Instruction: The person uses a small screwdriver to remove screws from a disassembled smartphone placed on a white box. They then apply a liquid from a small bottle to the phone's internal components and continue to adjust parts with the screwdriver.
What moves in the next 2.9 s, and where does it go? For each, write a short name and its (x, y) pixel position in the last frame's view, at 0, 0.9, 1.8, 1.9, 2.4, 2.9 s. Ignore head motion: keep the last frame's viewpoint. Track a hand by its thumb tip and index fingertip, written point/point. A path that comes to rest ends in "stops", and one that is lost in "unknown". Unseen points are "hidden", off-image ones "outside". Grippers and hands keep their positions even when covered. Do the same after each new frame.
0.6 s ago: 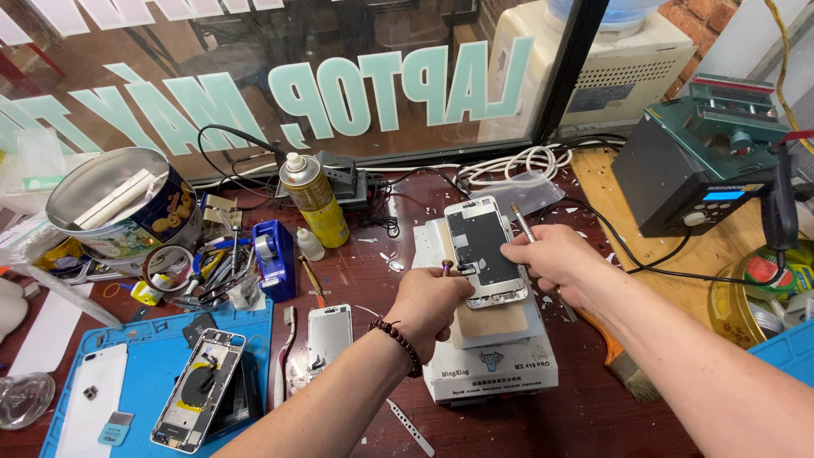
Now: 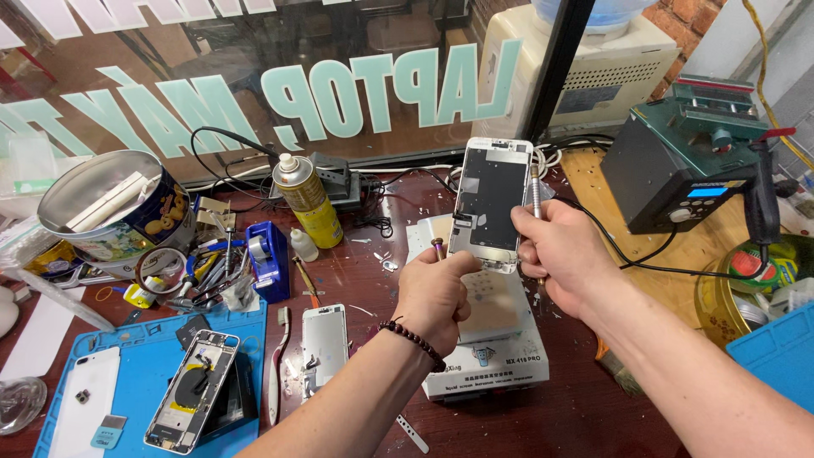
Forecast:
white phone screen assembly: (491, 204) (509, 212) (497, 215) (506, 208) (476, 259) (473, 263)
small brass screwdriver with purple cap: (440, 251) (451, 292) (430, 263) (416, 265) (385, 256) (361, 257)
slim silver screwdriver: (537, 210) (555, 226) (551, 224) (559, 218) (518, 242) (514, 209)
tiny metal phone part: hidden hidden hidden (464, 272) (436, 258) (415, 256)
left hand: (477, 262)/(461, 258) (455, 260)/(468, 265) (464, 272)/(459, 266) (451, 275)/(445, 267) (423, 261)/(414, 256) (403, 258)/(392, 251)
right hand: (517, 211)/(524, 223) (533, 219)/(539, 228) (529, 221)/(531, 227) (535, 217)/(538, 223) (497, 255)/(500, 260) (497, 225)/(505, 226)

